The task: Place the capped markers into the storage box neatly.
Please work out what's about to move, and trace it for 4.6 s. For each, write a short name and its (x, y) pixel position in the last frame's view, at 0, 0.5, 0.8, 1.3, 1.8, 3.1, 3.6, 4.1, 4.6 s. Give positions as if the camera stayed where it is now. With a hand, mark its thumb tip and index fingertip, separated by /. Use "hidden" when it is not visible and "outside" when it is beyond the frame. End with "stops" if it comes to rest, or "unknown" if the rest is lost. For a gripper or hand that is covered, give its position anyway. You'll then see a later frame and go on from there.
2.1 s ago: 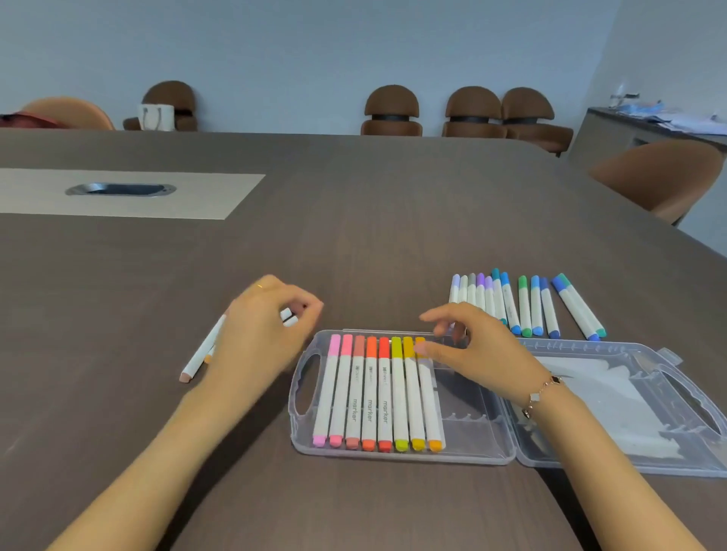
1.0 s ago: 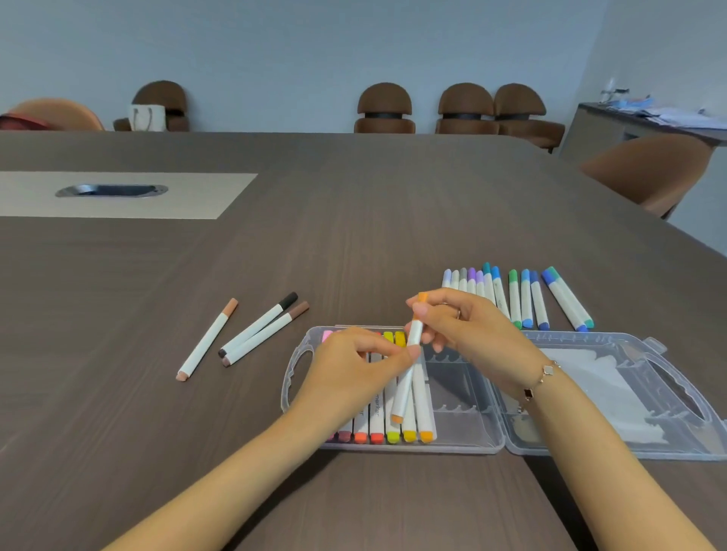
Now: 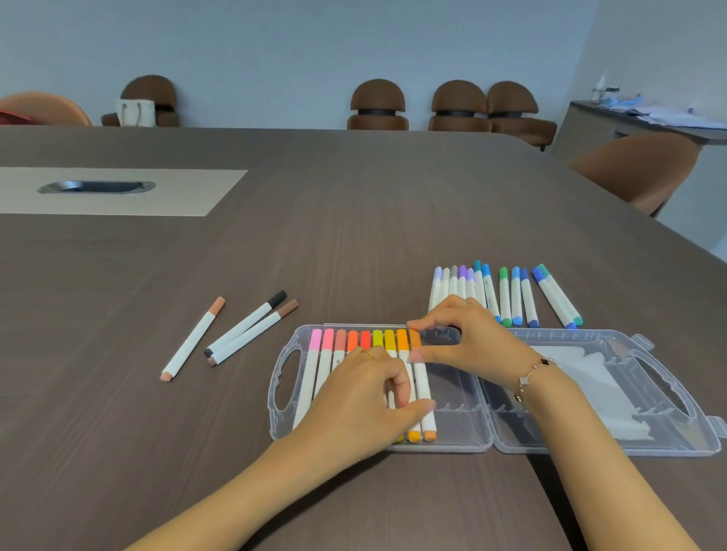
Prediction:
tan-capped marker: (193, 339) (196, 337) (223, 326) (301, 308) (456, 382) (456, 399) stops
brown-capped marker: (253, 332) (253, 332) (253, 332) (253, 332) (253, 332) (271, 337) (366, 330) (470, 379) (469, 394)
left hand: (435, 395)/(402, 404) (210, 333)/(197, 341) (232, 318)/(226, 324) (303, 296)/(307, 298) (460, 385)/(436, 375) (278, 316)/(260, 320) (377, 311)/(371, 323) (474, 377)/(456, 370) (479, 390)/(443, 401)
right hand: (407, 354)/(399, 327) (406, 345)/(403, 328) (429, 316)/(423, 314) (440, 292)/(426, 280) (426, 326)/(415, 319) (432, 314)/(429, 297) (449, 275)/(436, 270) (434, 313)/(421, 304) (440, 337)/(435, 322)

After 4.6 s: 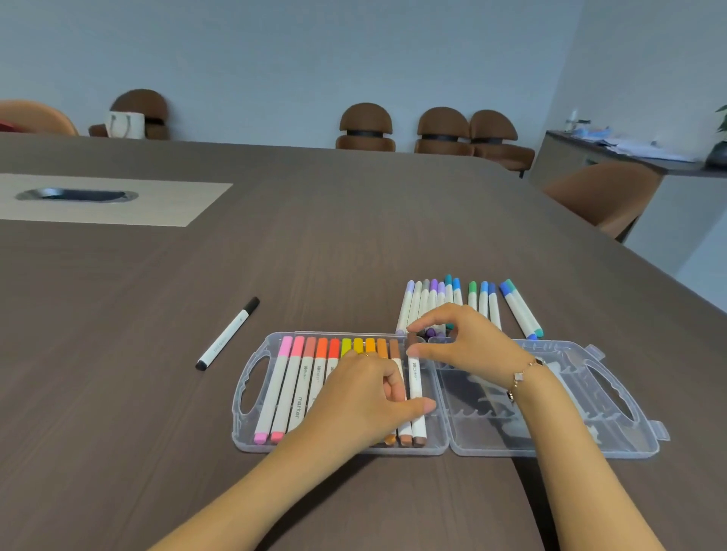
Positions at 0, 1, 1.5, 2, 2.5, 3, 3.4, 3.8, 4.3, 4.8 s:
black-capped marker: (227, 334) (227, 333) (411, 347) (431, 386) (430, 393) (407, 394) (396, 394) stops
left hand: (439, 394)/(403, 405) (230, 337)/(208, 341) (418, 350)/(410, 360) (449, 399)/(423, 391) (448, 399)/(422, 402) (424, 403)/(396, 403) (408, 400)/(385, 402) (369, 310)/(368, 328) (363, 312)/(361, 329) (368, 319)/(365, 334)
right hand: (406, 345)/(402, 330) (415, 312)/(412, 297) (410, 309)/(403, 312) (418, 348)/(407, 327) (413, 369)/(408, 329) (397, 373)/(392, 336) (382, 367)/(384, 332) (516, 312)/(507, 313) (398, 294)/(403, 297) (397, 284)/(400, 261)

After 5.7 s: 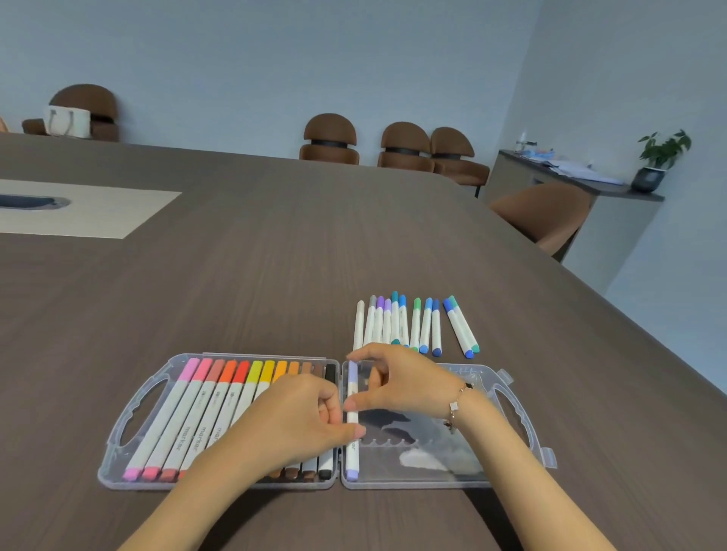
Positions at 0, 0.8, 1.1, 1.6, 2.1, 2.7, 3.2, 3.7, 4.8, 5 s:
light purple-capped marker: (386, 326) (386, 326) (385, 330) (393, 319) (367, 416) (366, 422) stops
purple-capped marker: (377, 324) (377, 324) (377, 324) (377, 324) (377, 324) (377, 324) (375, 325) (383, 326) (380, 422) (381, 422)
left hand: (369, 421)/(338, 429) (368, 427)/(333, 424) (368, 427)/(335, 424) (364, 421)/(334, 422) (377, 407)/(334, 420) (380, 415)/(334, 425) (379, 419)/(338, 426) (380, 419)/(339, 424) (395, 423)/(332, 428) (395, 424)/(334, 426)
right hand: (341, 401)/(339, 355) (396, 313)/(390, 313) (376, 307)/(383, 307) (380, 296)/(386, 283) (353, 380)/(359, 352) (356, 402)/(355, 356) (375, 311)/(379, 307) (365, 316)/(374, 291) (365, 406)/(368, 358) (365, 408)/(367, 362)

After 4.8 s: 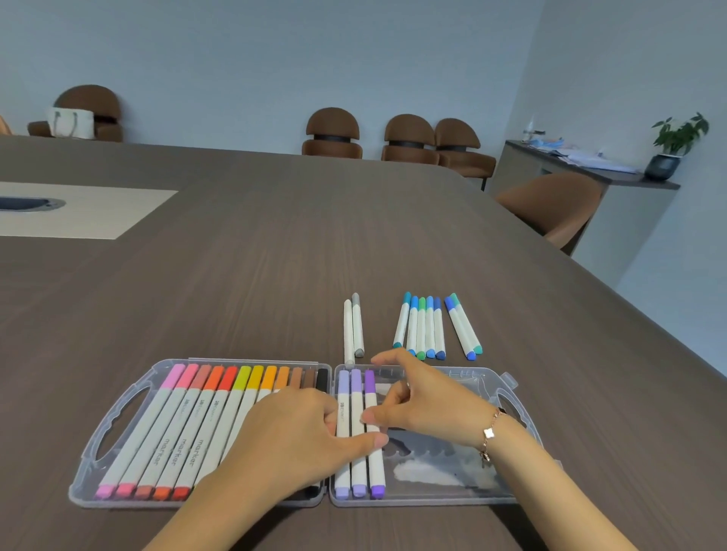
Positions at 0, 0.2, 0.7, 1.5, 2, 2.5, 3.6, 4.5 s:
light blue-capped marker: (429, 327) (429, 327) (429, 327) (430, 325) (385, 418) (388, 426) (388, 438) (388, 438)
left hand: (389, 434)/(321, 439) (389, 435)/(324, 437) (356, 404)/(323, 427) (345, 382)/(315, 410) (378, 411)/(364, 408) (406, 425)/(360, 435) (406, 431)/(359, 438) (377, 405)/(356, 419)
right hand: (357, 415)/(361, 362) (357, 417)/(361, 367) (455, 297)/(451, 298) (413, 310)/(420, 287) (372, 394)/(368, 352) (371, 401)/(370, 355) (434, 330)/(437, 327) (448, 308)/(458, 316)

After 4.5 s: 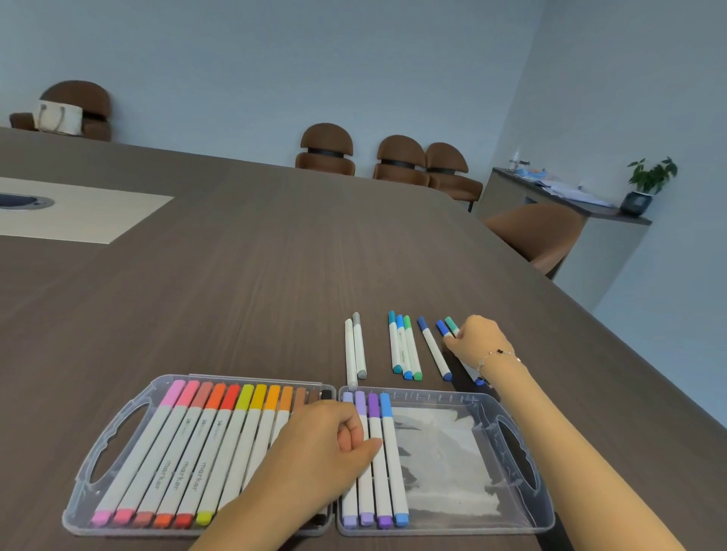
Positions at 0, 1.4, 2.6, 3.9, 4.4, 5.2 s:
medium blue-capped marker: (403, 347) (375, 386) (427, 450) (411, 469) stops
dark teal-capped marker: (394, 342) (394, 342) (394, 342) (394, 342) (394, 342) (423, 351)
left hand: (384, 430)/(364, 445) (314, 395)/(327, 396) (416, 499)/(441, 465) (399, 447)/(411, 433) (362, 405)/(371, 406) (357, 401)/(363, 408)
right hand: (446, 332)/(456, 340) (362, 371)/(365, 367) (432, 453)/(422, 443) (455, 328)/(453, 329) (424, 331)/(430, 339) (413, 339)/(413, 352)

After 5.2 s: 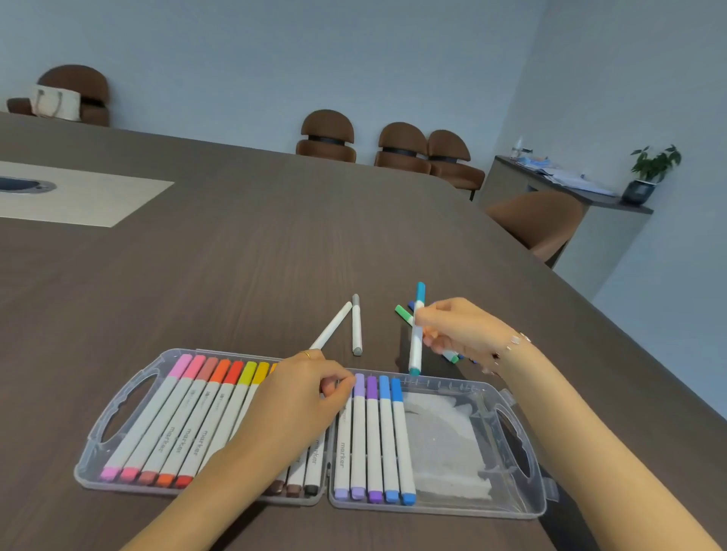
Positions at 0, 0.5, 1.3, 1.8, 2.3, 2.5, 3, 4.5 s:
dark teal-capped marker: (418, 328) (417, 440) (416, 434) stops
navy-capped marker: (433, 327) (433, 327) (435, 329) (456, 391) (428, 432) stops
royal blue-capped marker: (456, 332) (456, 332) (456, 332) (456, 332) (456, 332) (456, 332) (456, 331) (441, 436)
left hand: (354, 374)/(359, 382) (404, 432)/(396, 428) (436, 449)/(382, 433) (402, 402)/(393, 412) (455, 448)/(400, 442) (456, 442)/(401, 440) (421, 416)/(395, 428) (463, 445)/(409, 446)
right hand: (408, 317)/(408, 331) (398, 428)/(396, 373) (433, 321)/(440, 329) (451, 375)/(436, 337) (412, 413)/(411, 373) (412, 416)/(410, 378) (448, 320)/(452, 320) (427, 416)/(419, 372)

